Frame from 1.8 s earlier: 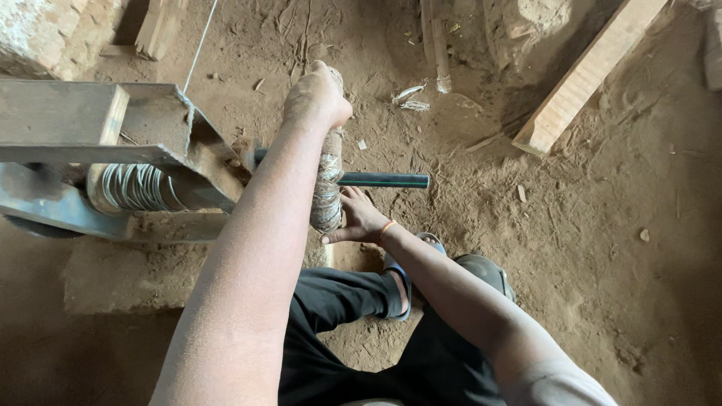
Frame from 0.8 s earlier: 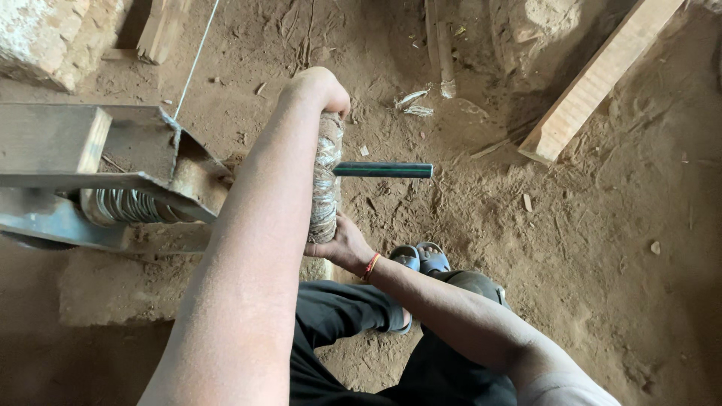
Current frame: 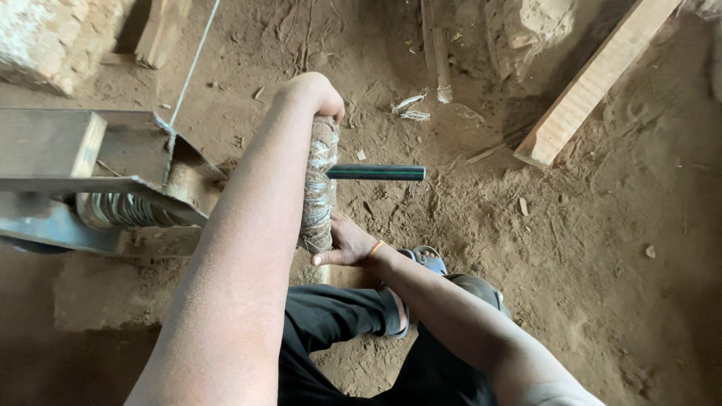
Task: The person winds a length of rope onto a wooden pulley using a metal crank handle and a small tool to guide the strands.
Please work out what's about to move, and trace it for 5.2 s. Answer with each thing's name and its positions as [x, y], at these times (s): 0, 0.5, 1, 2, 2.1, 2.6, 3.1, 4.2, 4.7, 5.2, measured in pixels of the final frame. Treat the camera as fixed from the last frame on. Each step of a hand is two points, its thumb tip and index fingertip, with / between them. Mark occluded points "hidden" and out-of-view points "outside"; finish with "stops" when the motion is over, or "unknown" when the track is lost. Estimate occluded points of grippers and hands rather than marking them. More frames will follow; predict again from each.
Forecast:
left hand: [335, 122]/[325, 119] [394, 156]/[358, 130] [360, 160]/[347, 155] [355, 141]/[353, 138] [356, 139]/[354, 136] [354, 139]/[354, 137] [348, 135]/[355, 136] [355, 111]/[347, 100] [354, 113]/[346, 100] [350, 116]/[348, 102]
right hand: [315, 266]/[302, 213] [307, 259]/[303, 212] [304, 251]/[308, 212] [305, 224]/[310, 214] [307, 226]/[311, 209] [323, 277]/[323, 209] [307, 267]/[311, 219] [302, 247]/[302, 227] [312, 242]/[310, 227] [393, 78]/[394, 78]

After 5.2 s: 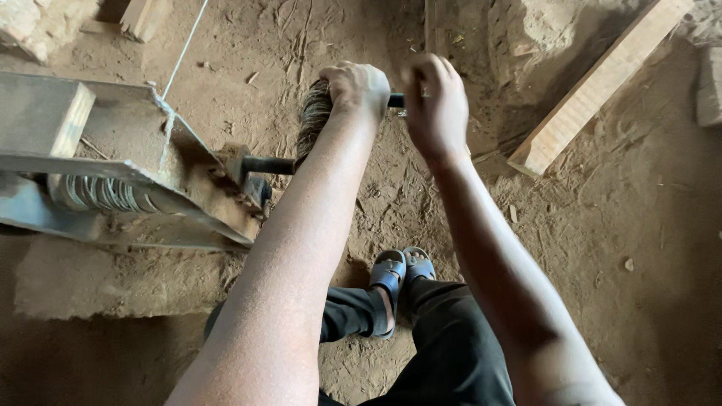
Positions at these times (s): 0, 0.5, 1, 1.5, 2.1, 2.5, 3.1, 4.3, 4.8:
left hand: [356, 108]/[355, 93] [370, 107]/[361, 87] [298, 238]/[317, 220] [301, 226]/[323, 226] [317, 250]/[322, 224] [321, 228]/[319, 245] [315, 222]/[316, 241] [309, 248]/[306, 208] [308, 247]/[319, 208]
right hand: [412, 72]/[413, 73] [389, 54]/[396, 78] [387, 58]/[396, 79] [388, 59]/[395, 75] [384, 58]/[392, 75] [387, 63]/[394, 81] [368, 96]/[382, 99] [359, 118]/[377, 122] [359, 117]/[376, 122]

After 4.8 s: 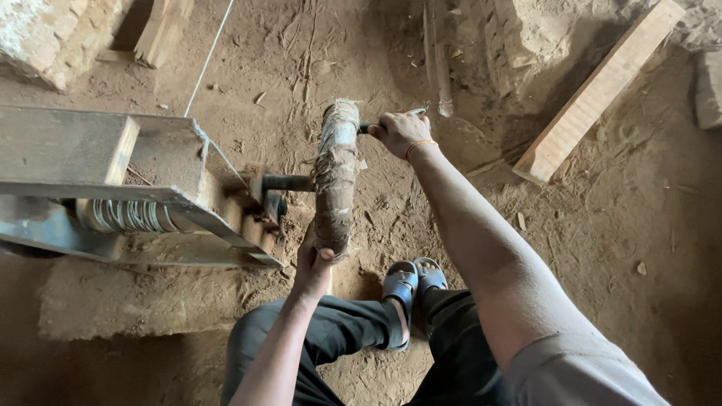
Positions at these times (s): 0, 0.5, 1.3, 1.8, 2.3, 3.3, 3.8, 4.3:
left hand: [326, 252]/[333, 215] [330, 222]/[346, 216] [367, 178]/[322, 119] [363, 169]/[324, 103] [352, 156]/[324, 96] [347, 140]/[323, 96] [345, 135]/[326, 104] [347, 129]/[340, 118]
right hand: [368, 128]/[384, 132] [369, 146]/[384, 151] [370, 149]/[384, 151] [373, 161]/[385, 151] [370, 182]/[382, 160] [368, 191]/[379, 170] [366, 194]/[377, 176] [366, 199]/[377, 184]

